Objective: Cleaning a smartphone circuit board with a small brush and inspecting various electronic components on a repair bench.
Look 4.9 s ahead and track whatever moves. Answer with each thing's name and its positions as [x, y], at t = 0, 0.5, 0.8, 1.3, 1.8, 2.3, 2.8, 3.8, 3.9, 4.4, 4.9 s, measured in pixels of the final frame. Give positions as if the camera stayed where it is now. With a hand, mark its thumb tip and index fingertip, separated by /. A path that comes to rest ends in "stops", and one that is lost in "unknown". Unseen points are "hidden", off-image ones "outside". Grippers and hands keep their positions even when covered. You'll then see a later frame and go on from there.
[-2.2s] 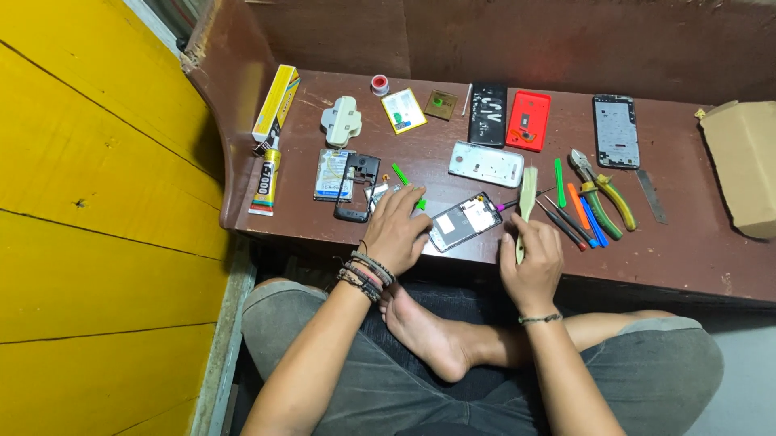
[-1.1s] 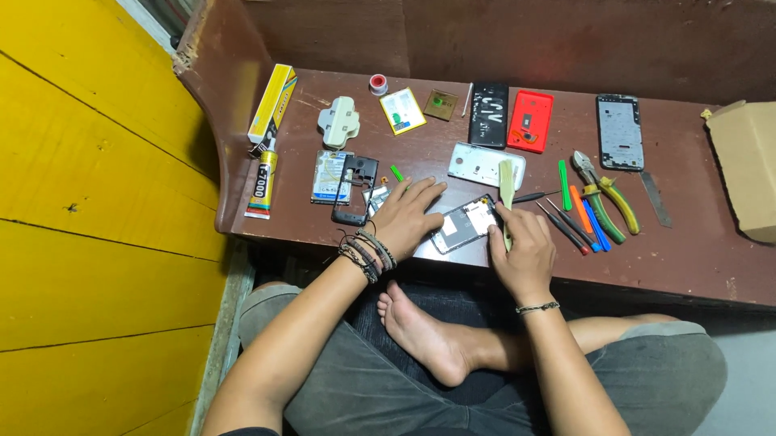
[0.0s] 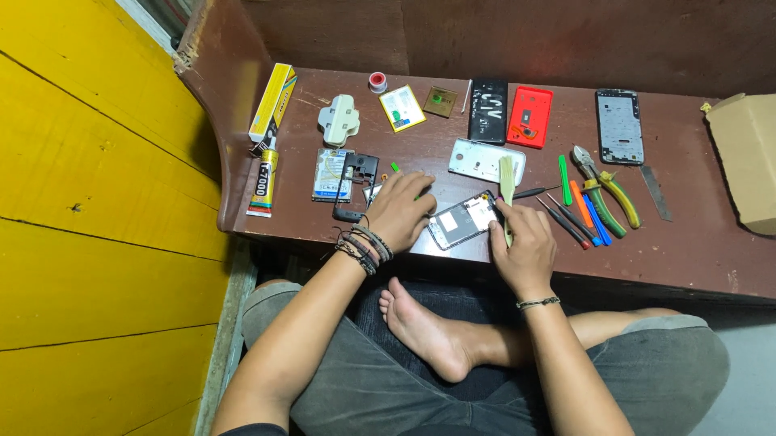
pale green cleaning brush: [507, 199] [507, 200] [506, 200] [507, 200] [508, 191] [481, 198] stops
left hand: [427, 219]/[428, 210] [433, 215]/[432, 210] [437, 215]/[429, 213] [439, 211]/[432, 213] [440, 240]/[434, 238] [445, 246]/[441, 239] [458, 235]/[453, 238] [428, 235]/[434, 237] [428, 245]/[433, 241] [444, 254]/[442, 241] [442, 247]/[439, 243]
right hand: [494, 222]/[498, 202] [492, 223]/[497, 202] [492, 223]/[498, 204] [492, 222]/[498, 203] [487, 219]/[499, 198] [468, 234]/[473, 207] [472, 230]/[472, 206] stops

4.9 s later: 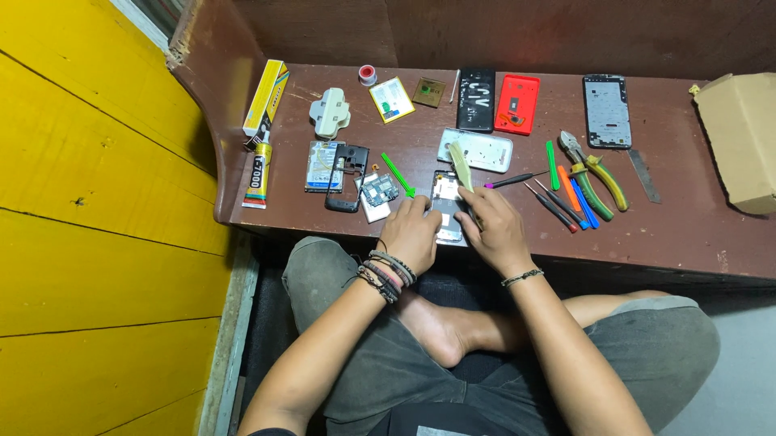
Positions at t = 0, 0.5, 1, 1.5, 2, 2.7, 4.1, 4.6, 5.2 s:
pale green cleaning brush: [466, 182] [466, 183] [468, 181] [467, 182] [466, 181] [466, 183] [491, 223] [505, 258] [498, 266]
left hand: [432, 235]/[429, 231] [434, 226]/[430, 228] [433, 236]/[428, 226] [433, 235]/[430, 230] [430, 236]/[433, 231] [434, 237]/[439, 225] [453, 246]/[458, 224] [449, 247]/[454, 231] [451, 245]/[446, 231]
right hand: [458, 214]/[459, 191] [458, 213]/[461, 192] [459, 213]/[462, 190] [458, 213]/[459, 191] [457, 213]/[459, 190] [457, 213]/[459, 192] [486, 247]/[485, 229] [502, 284]/[501, 259] [500, 282]/[495, 268]

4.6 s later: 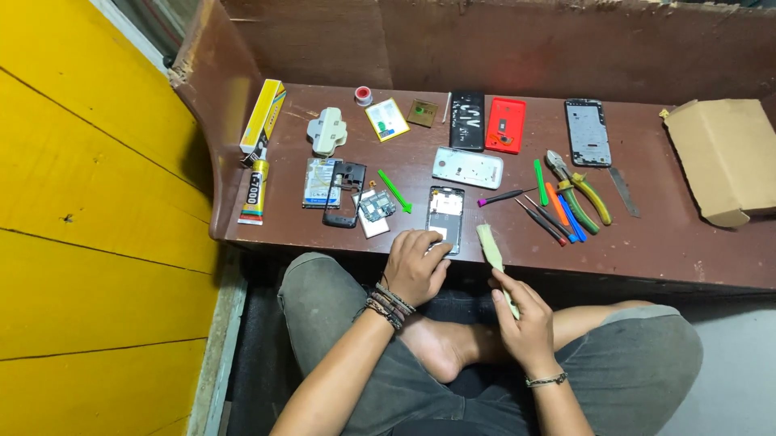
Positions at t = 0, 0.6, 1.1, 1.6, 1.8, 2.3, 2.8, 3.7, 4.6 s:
pale green cleaning brush: [498, 269] [492, 277] [483, 273] [503, 275] [513, 273] [498, 270] [492, 277] [484, 223] [491, 210]
left hand: [444, 259]/[449, 244] [446, 258]/[441, 244] [446, 257]/[439, 246] [444, 257]/[439, 245] [445, 257]/[439, 242] [443, 255]/[435, 229] [439, 256]/[434, 231] [431, 251]/[429, 240] [428, 245]/[424, 245]
right hand: [496, 295]/[495, 271] [495, 292]/[490, 278] [483, 282]/[472, 272] [505, 277]/[492, 273] [519, 275]/[506, 270] [500, 284]/[491, 267] [498, 296]/[490, 275] [480, 250]/[481, 228] [493, 234]/[493, 221]

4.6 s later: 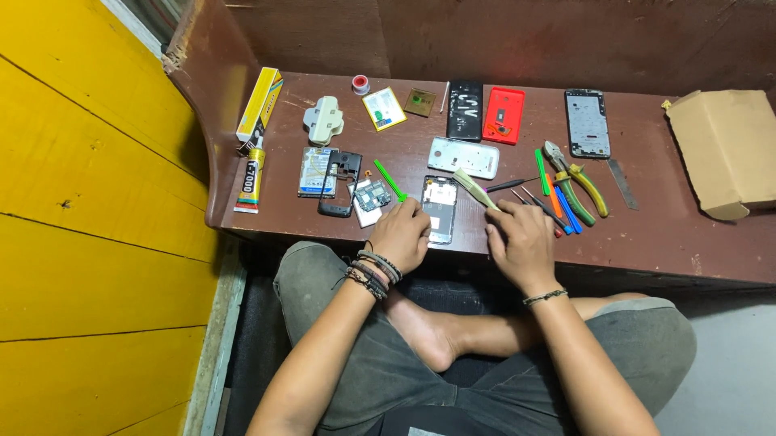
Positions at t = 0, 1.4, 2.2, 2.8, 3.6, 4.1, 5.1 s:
black precision screwdriver with red cap: [553, 228] [456, 236] [435, 232] [436, 230] [440, 228] [445, 220] [469, 232]
left hand: [424, 237]/[419, 237] [424, 237]/[418, 228] [424, 237]/[417, 229] [425, 238]/[418, 230] [426, 238]/[419, 231] [422, 231]/[421, 227] [425, 226]/[424, 218]
right hand: [490, 227]/[489, 213] [468, 236]/[464, 229] [454, 237]/[453, 233] [450, 240]/[449, 232] [453, 238]/[453, 230] [460, 229]/[459, 225] [475, 240]/[477, 233]

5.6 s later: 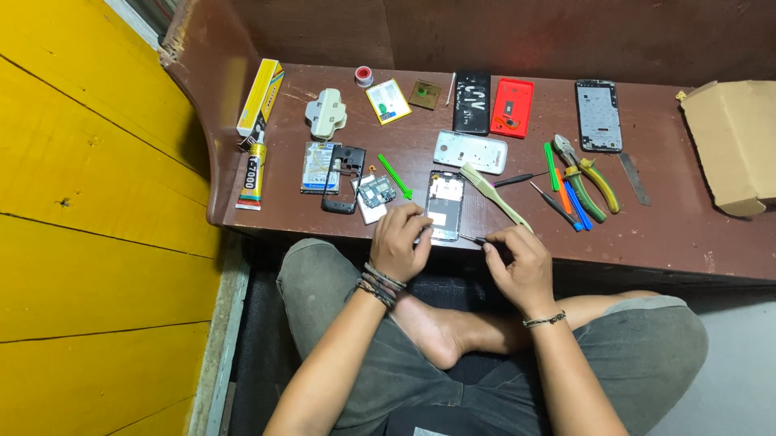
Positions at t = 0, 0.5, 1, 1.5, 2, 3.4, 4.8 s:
black precision screwdriver with red cap: [479, 240] [478, 240] [478, 239] [479, 239] [479, 240] [490, 235] [471, 202]
left hand: [430, 227]/[430, 222] [449, 242]/[451, 233] [448, 241]/[455, 232] [450, 241]/[453, 231] stops
right hand: [486, 246]/[487, 241] [485, 246]/[486, 242] [485, 246]/[487, 241] [484, 248]/[488, 240] [484, 247]/[488, 240] [488, 241]/[490, 233] [477, 212]/[471, 195]

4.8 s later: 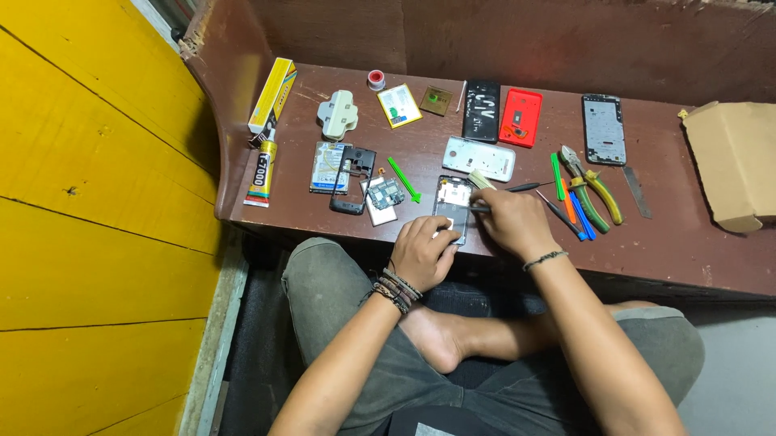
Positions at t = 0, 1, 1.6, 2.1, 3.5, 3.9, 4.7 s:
pale green cleaning brush: [487, 188] [487, 188] [487, 188] [487, 188] [499, 225] [504, 224] [497, 215]
black precision screwdriver with red cap: [479, 207] [502, 202] [521, 253] [516, 233] hidden hidden hidden
right hand: [485, 216]/[479, 200] [480, 214]/[486, 211] [505, 258]/[508, 253] [522, 246]/[526, 232] [494, 218]/[498, 216] [499, 215]/[504, 214] [492, 206]/[496, 204]

